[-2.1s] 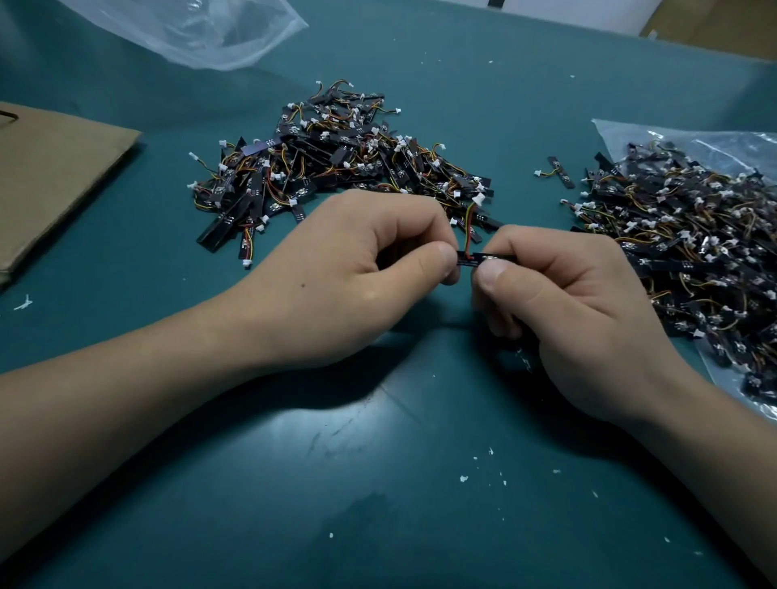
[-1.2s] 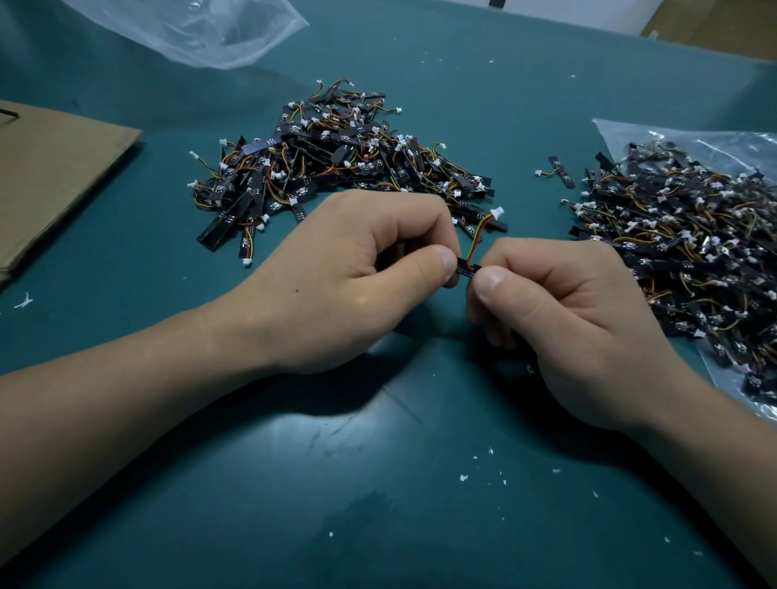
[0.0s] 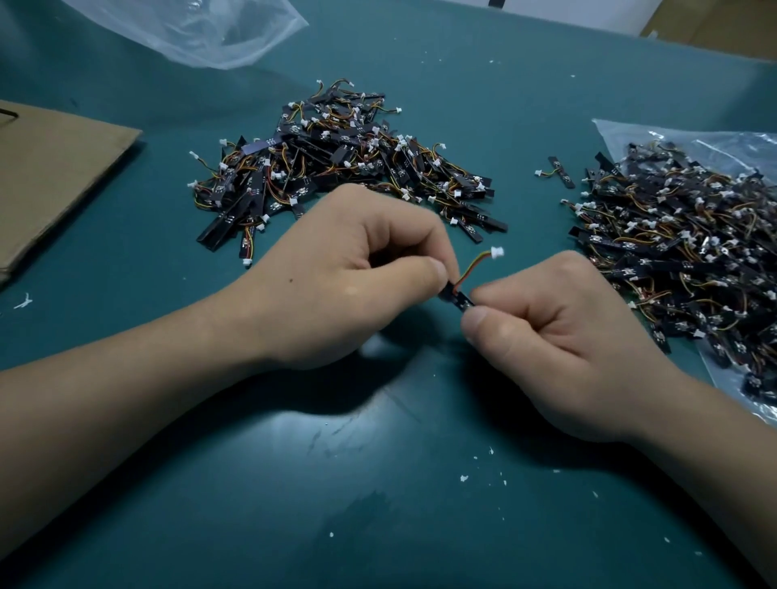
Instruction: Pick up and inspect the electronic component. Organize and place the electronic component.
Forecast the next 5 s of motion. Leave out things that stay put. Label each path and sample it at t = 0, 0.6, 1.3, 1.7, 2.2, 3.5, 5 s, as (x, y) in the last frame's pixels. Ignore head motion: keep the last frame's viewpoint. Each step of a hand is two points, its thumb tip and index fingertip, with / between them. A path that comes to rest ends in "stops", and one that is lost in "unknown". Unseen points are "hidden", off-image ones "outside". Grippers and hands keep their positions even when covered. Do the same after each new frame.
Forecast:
small black circuit board with wires: (484, 221) (484, 221) (464, 238) (460, 246) (468, 245) (456, 255) (466, 262)
left hand: (440, 266)/(457, 285) (441, 238)/(438, 285) (440, 226)/(459, 211) (440, 245)/(460, 242) (449, 230)/(444, 204) (441, 232)/(427, 272) (451, 256)/(442, 287)
right hand: (463, 300)/(534, 341) (464, 274)/(461, 241) (496, 238)/(496, 251) (478, 247)/(478, 245) (492, 235)/(490, 289) (474, 250)/(464, 296) (487, 253)/(482, 304)

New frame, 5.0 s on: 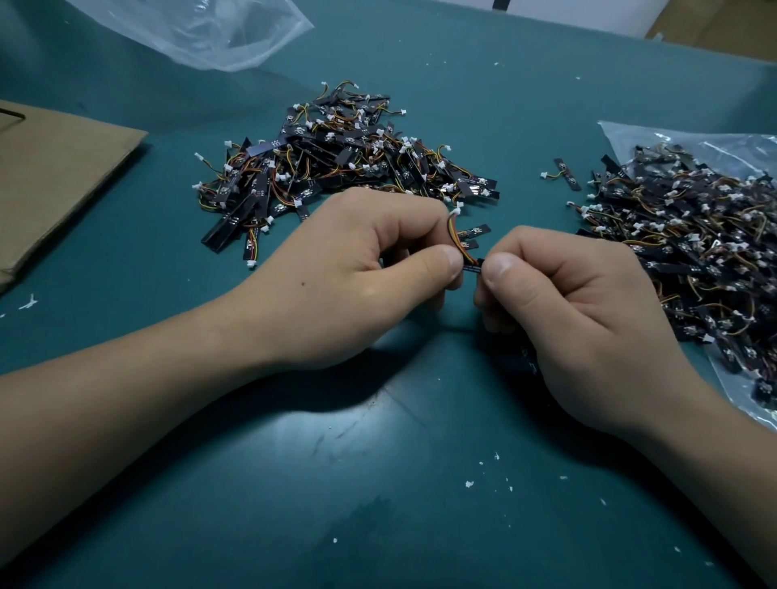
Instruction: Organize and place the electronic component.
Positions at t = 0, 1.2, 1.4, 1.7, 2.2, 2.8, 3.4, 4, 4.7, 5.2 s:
small black circuit board with wires: (472, 265) (471, 272) (466, 279) (504, 213) hidden hidden hidden hidden hidden hidden
small black circuit board with wires: (466, 245) (466, 245) (466, 245) (466, 245) (438, 248) (464, 244) (479, 241) (484, 239) (485, 240) (478, 242)
left hand: (456, 259)/(447, 290) (453, 256)/(439, 294) (447, 261)/(438, 300) (426, 209)/(448, 211) (423, 250)/(451, 244) (448, 248)/(464, 233) (456, 246)/(451, 248) (465, 236)/(459, 246) (465, 234)/(460, 242) (460, 232)/(459, 237)
right hand: (493, 255)/(488, 307) (486, 266)/(494, 325) (482, 274)/(489, 329) (512, 239)/(524, 308) (468, 277)/(451, 248) (468, 267)/(455, 233) (495, 250)/(500, 256) (492, 243)/(503, 250) stops

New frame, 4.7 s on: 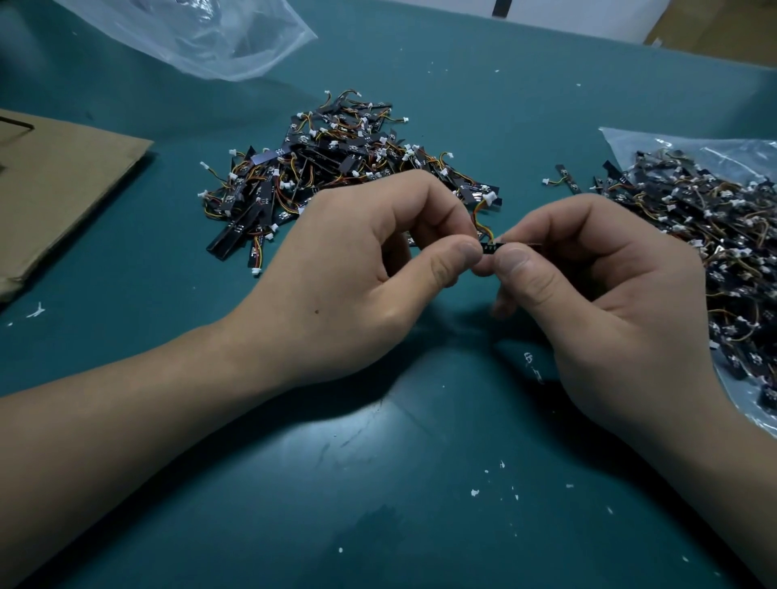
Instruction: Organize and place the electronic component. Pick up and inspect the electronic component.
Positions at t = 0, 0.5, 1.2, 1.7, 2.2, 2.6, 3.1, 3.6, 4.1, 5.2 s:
small black circuit board with wires: (489, 248) (482, 251) (484, 253) (471, 269) hidden hidden hidden hidden hidden hidden
small black circuit board with wires: hidden hidden hidden hidden (444, 240) (453, 254) (474, 248) (472, 264) (474, 252) (470, 260)
left hand: (470, 242)/(464, 250) (465, 239)/(464, 245) (463, 241)/(461, 254) (458, 226)/(463, 219) (442, 270)/(455, 276) (437, 242)/(464, 244) (459, 239)/(454, 246) (455, 251)/(450, 263) (458, 240)/(457, 245) (454, 249)/(454, 252)
right hand: (499, 250)/(506, 259) (498, 254)/(506, 253) (491, 259)/(496, 265) (497, 289)/(531, 346) (494, 261)/(471, 255) (468, 269)/(462, 262) (481, 257)/(484, 269) (476, 262)/(487, 279) (484, 256)/(492, 270) (485, 263)/(492, 271)

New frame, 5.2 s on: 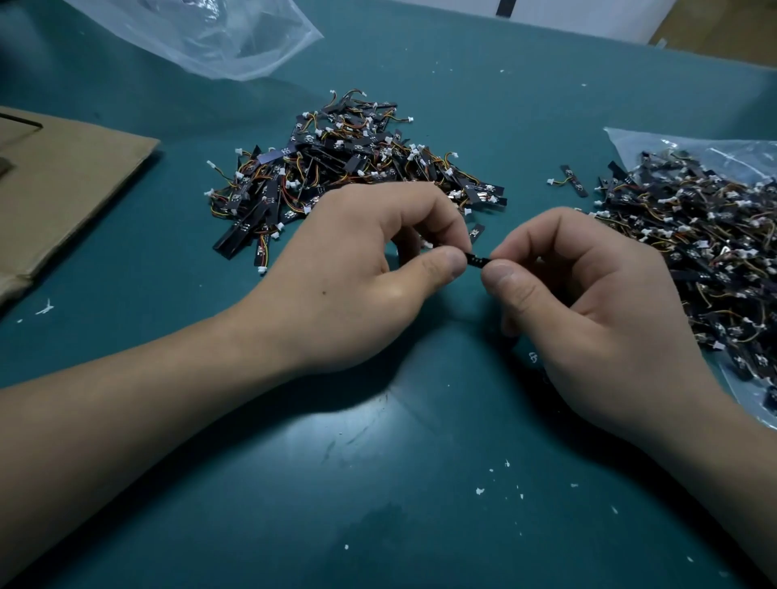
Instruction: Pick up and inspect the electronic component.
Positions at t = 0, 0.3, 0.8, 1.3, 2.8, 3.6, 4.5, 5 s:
small black circuit board with wires: (476, 260) (477, 259) (472, 268) (705, 162) hidden hidden hidden hidden
small black circuit board with wires: hidden hidden hidden (435, 240) (485, 267) (489, 293) (487, 303) (488, 306)
left hand: (459, 249)/(460, 251) (460, 248)/(463, 248) (454, 253)/(458, 258) (424, 244)/(438, 233) (468, 259)/(452, 281) (465, 282)/(452, 293) (459, 286)/(447, 301) (465, 280)/(426, 317)
right hand: (490, 263)/(497, 271) (492, 261)/(500, 266) (483, 270)/(493, 286) (518, 242)/(483, 240) (508, 267)/(489, 304) (509, 288)/(493, 320) (504, 304)/(492, 336) (505, 301)/(493, 337)

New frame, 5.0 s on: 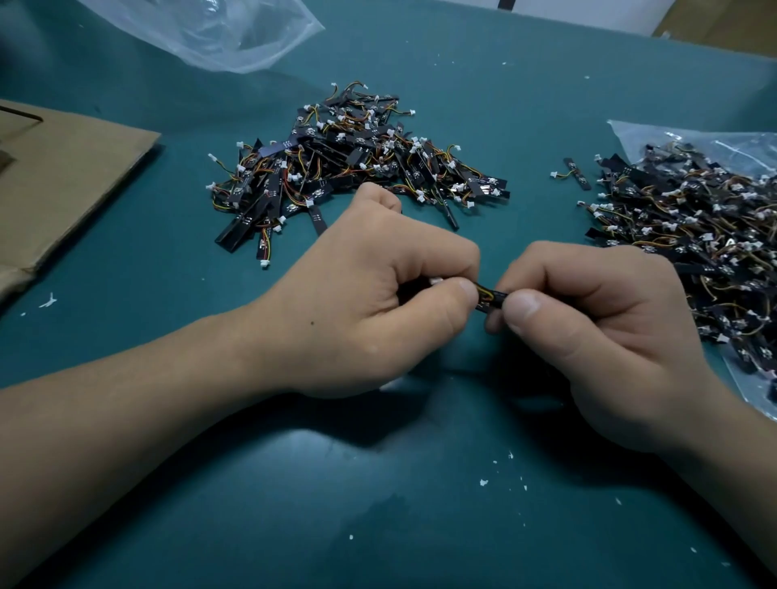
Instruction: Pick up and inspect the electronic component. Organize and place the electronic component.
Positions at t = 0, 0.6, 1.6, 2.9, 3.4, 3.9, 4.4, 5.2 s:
small black circuit board with wires: (490, 298) (616, 58) (517, 139) stops
small black circuit board with wires: (483, 307) (483, 307) (462, 271) (490, 274) (493, 279) (492, 289) (479, 291) (490, 294)
left hand: (467, 271)/(429, 309) (448, 205)/(463, 194) (454, 228)/(453, 233) (456, 264)/(428, 300) (460, 270)/(424, 301) (461, 276)/(423, 307) (451, 270)/(418, 301) (459, 272)/(432, 308)
right hand: (508, 292)/(495, 329) (593, 184)/(540, 198) (474, 281)/(487, 307) (503, 279)/(513, 323) (506, 278)/(519, 324) (504, 290)/(517, 334) (492, 291)/(503, 332) (507, 294)/(539, 340)

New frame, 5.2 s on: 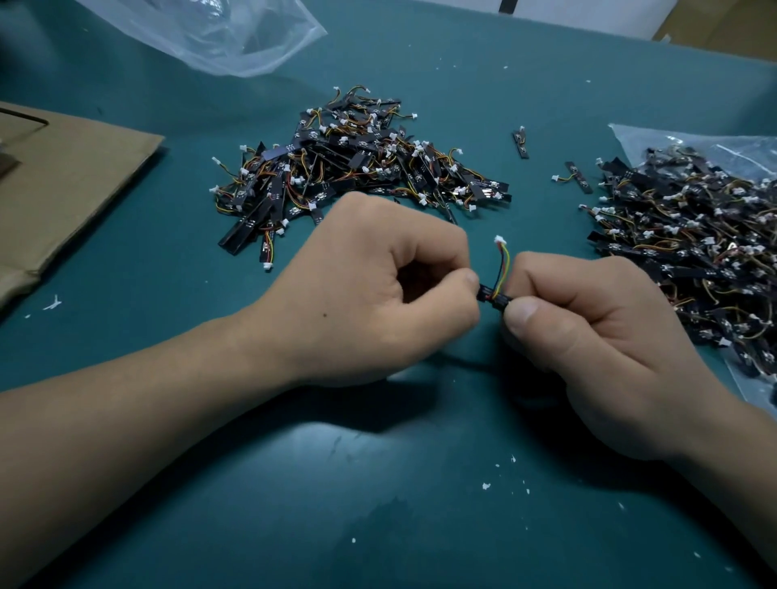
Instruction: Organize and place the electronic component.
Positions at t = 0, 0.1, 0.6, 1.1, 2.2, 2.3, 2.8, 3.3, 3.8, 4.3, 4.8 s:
small black circuit board with wires: hidden hidden hidden (476, 241) (494, 254) (494, 260) (495, 258) (494, 260) (493, 260) (480, 279) (643, 95)
left hand: (462, 276)/(436, 312) (458, 279)/(427, 313) (423, 239)/(434, 228) (465, 247)/(475, 243) (479, 253)/(468, 260) (482, 255)/(471, 261) (482, 253)/(470, 259) (481, 257)/(471, 261) (476, 263)/(470, 268) (471, 255)/(451, 268) (446, 220)/(430, 235)
right hand: (510, 298)/(542, 345) (508, 305)/(564, 348) (494, 273)/(461, 277) (507, 254)/(503, 208) (513, 256)/(513, 270) (516, 258)/(513, 272) (514, 261)/(511, 270) (516, 261)/(514, 270) (511, 259)/(512, 268) (486, 284)/(531, 337) (623, 194)/(602, 155)

